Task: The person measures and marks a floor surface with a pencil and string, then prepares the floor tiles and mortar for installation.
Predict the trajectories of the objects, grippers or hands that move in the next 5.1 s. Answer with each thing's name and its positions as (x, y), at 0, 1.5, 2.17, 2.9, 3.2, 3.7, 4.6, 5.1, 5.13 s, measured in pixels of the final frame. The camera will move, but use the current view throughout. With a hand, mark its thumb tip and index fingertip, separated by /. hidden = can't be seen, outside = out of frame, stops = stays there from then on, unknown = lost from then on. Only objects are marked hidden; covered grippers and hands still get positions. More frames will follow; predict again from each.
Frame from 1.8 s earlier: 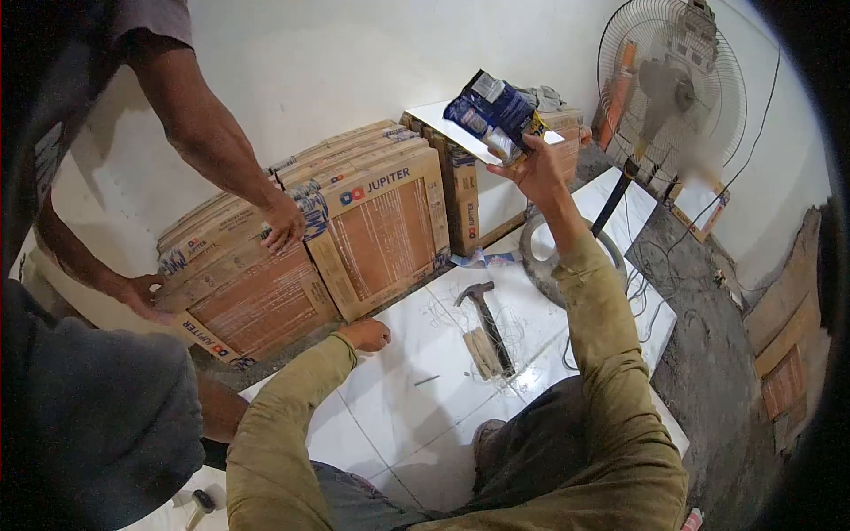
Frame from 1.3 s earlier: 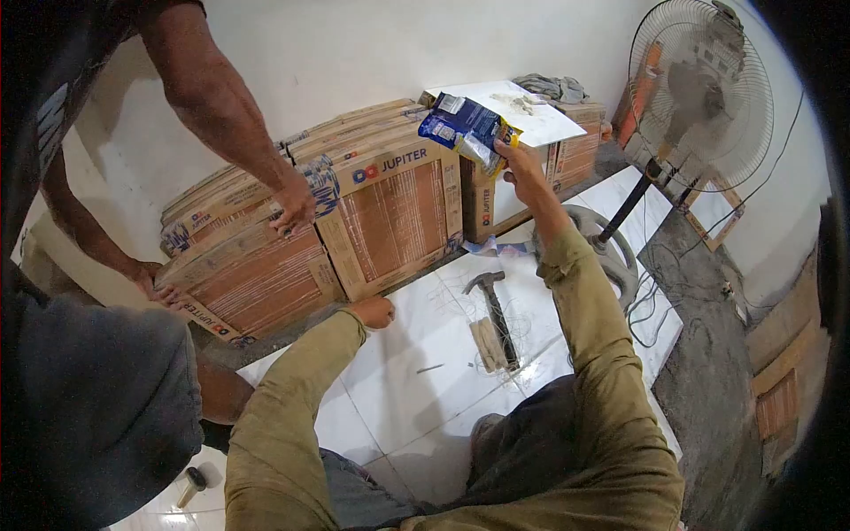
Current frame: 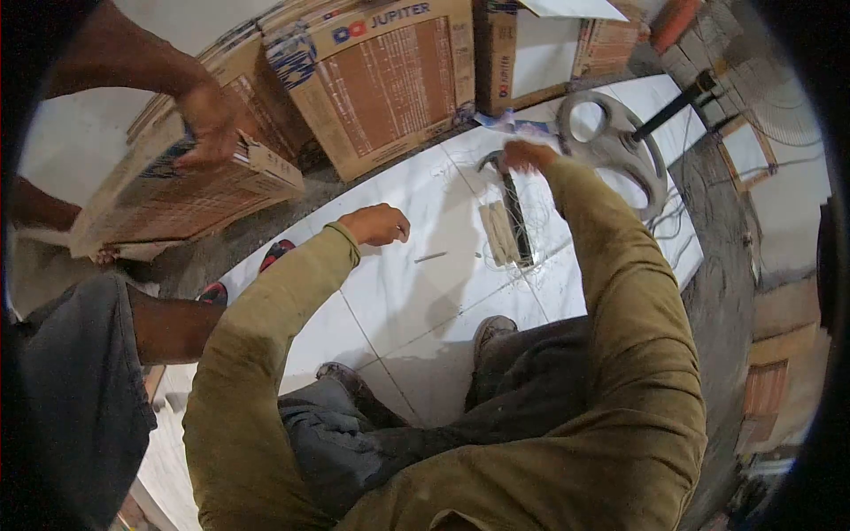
thin nylon string: (515, 236) (515, 236) (447, 289) (339, 250) (299, 251) (305, 266) (298, 214) (297, 222) (300, 224)
left hand: (395, 236)/(400, 237) (357, 254)/(350, 265) (346, 256)/(360, 268) (303, 258)/(310, 255) (271, 251)/(295, 264) (243, 248)/(255, 249) (282, 186)/(302, 191) (266, 191)/(274, 195) (266, 191)/(273, 195)
right hand: (502, 159)/(513, 164) (450, 159)/(447, 154) (422, 270)/(425, 270) (401, 265)/(384, 250) (271, 276)/(269, 247) (317, 240)/(318, 239) (281, 210)/(280, 213) (324, 255)/(325, 254) (327, 258)/(326, 255)

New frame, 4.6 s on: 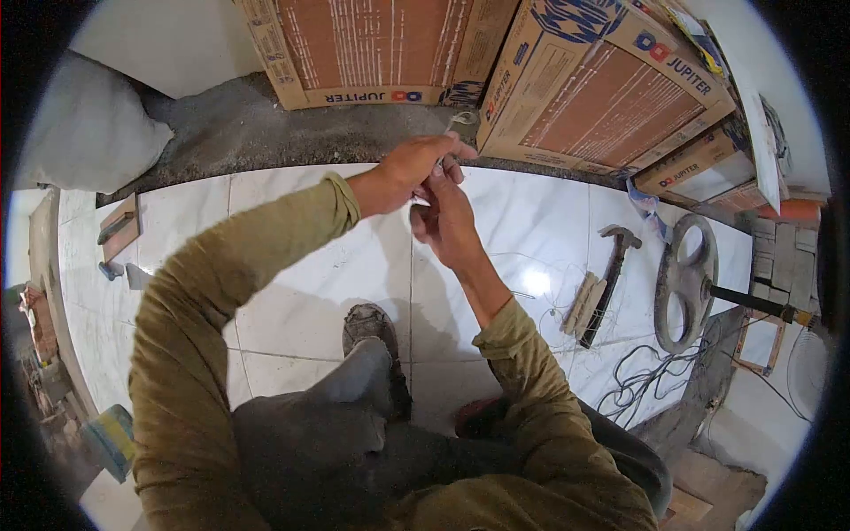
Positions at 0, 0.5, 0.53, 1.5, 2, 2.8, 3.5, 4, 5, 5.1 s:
thin nylon string: (436, 179) (410, 172) (413, 176) (418, 167) (412, 203) (411, 202) (422, 193) (485, 217) (529, 180) (531, 181)
steel nail: hidden hidden hidden hidden hidden hidden hidden (491, 195) (521, 186) (524, 185)
left hand: (452, 141)/(469, 163) (399, 113)/(401, 121) (398, 111)/(399, 119) (375, 105)/(379, 99) (410, 111)/(411, 102) (406, 107)/(408, 105) (448, 131)/(454, 133) (507, 214)/(513, 197) (505, 183)/(518, 169) (511, 193)/(523, 178)
right hand: (434, 174)/(420, 167) (435, 246)/(432, 241) (435, 249)/(433, 242) (457, 252)/(448, 253) (407, 291)/(401, 307) (412, 296)/(407, 313) (452, 281)/(464, 277) (518, 205)/(497, 191) (548, 200)/(543, 196) (548, 200)/(543, 194)

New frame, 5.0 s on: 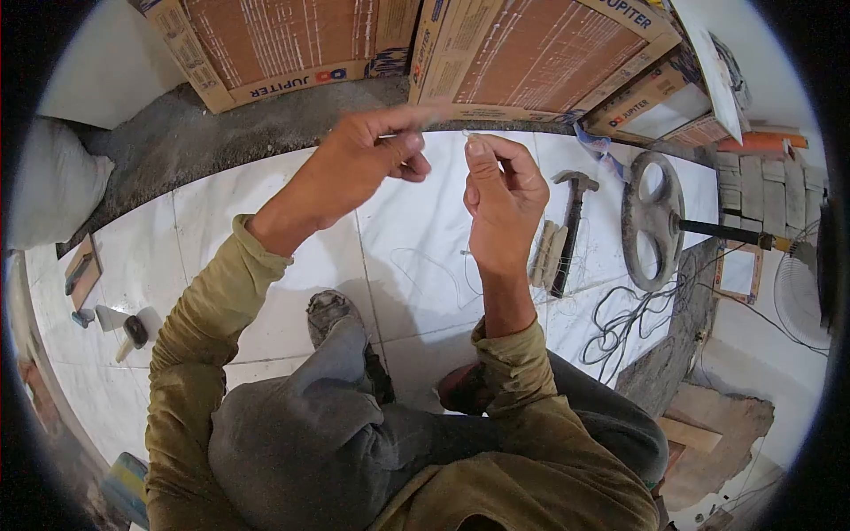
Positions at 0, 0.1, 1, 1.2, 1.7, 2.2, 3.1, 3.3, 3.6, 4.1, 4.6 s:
thin nylon string: (465, 135) (468, 135) (452, 154) (442, 158) (408, 159) (386, 175) (349, 130) (357, 153) (352, 176) (356, 219) (362, 245)
steel nail: (445, 138) (448, 136) (438, 153) (430, 158) (408, 151) (396, 159) (333, 89) (339, 84) hidden hidden hidden
left hand: (426, 137)/(441, 121) (434, 146)/(448, 130) (427, 160)/(445, 152) (420, 163)/(438, 153) (398, 153)/(401, 154) (382, 159)/(387, 155) (342, 93)/(349, 86) (341, 89)/(346, 83) (341, 79)/(346, 72) (340, 75)/(347, 75) (346, 85)/(346, 87)
right hand: (477, 147)/(472, 144) (477, 147)/(473, 143) (458, 161)/(458, 155) (447, 166)/(446, 161) (415, 167)/(409, 169) (397, 175)/(396, 173) (372, 179)/(360, 182) (374, 217)/(362, 223) (369, 270)/(361, 276) (382, 353)/(381, 348) (386, 363)/(391, 363)

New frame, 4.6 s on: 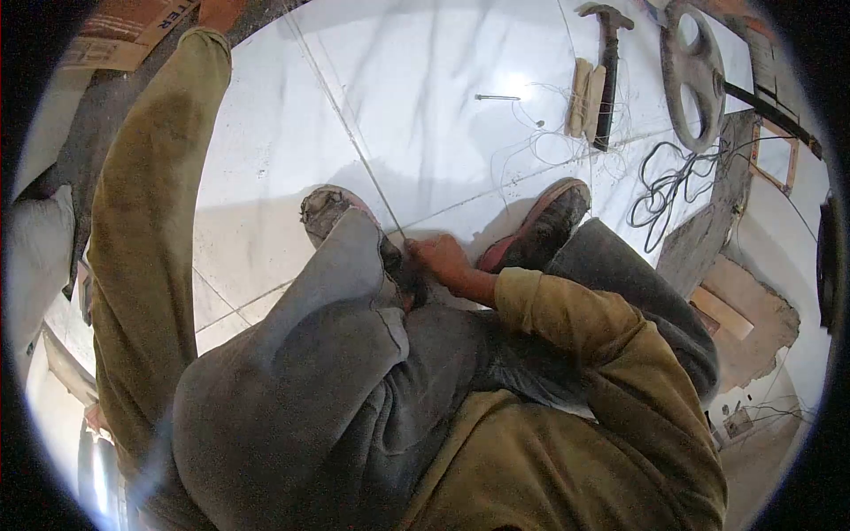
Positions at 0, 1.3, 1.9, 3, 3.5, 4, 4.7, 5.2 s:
thin nylon string: (343, 122) (327, 91) (344, 118) (324, 89) (324, 86) (323, 90) stops
right hand: (410, 253)/(416, 250) (407, 245)/(413, 271) (406, 248)/(416, 273) stops

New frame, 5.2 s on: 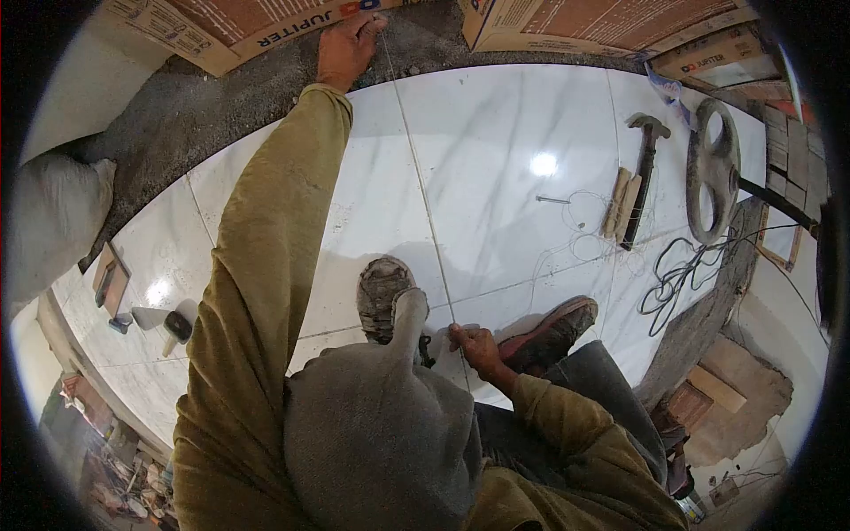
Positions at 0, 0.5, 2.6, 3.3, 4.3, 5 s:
claw hammer with black handle: (643, 177) (643, 177) (643, 177) (643, 177) (643, 177) (667, 164)
thin nylon string: (418, 175) (421, 179) (437, 205) (425, 191) (528, 161) (434, 199)
right hand: (454, 326)/(452, 345) (452, 327)/(454, 347) (450, 342)/(449, 346) (454, 339)/(454, 354) (620, 193)/(619, 193) (663, 188)/(669, 199)

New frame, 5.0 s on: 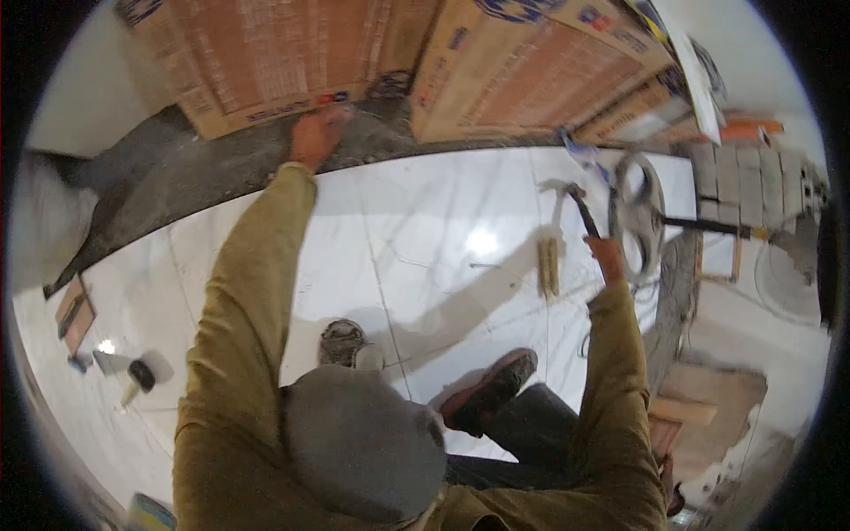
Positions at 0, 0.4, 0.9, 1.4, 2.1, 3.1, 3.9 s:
claw hammer with black handle: (587, 220) (647, 237) (590, 215) (410, 161) (392, 143) (392, 130) (392, 158)
thin nylon string: (392, 252) (347, 137) (357, 138) (448, 177) stops
right hand: (585, 241)/(591, 250) (632, 216)/(625, 214) (539, 225)/(539, 221) (398, 165)/(407, 185) (384, 135)/(385, 160) (370, 143)/(384, 167) (379, 151)/(389, 180)

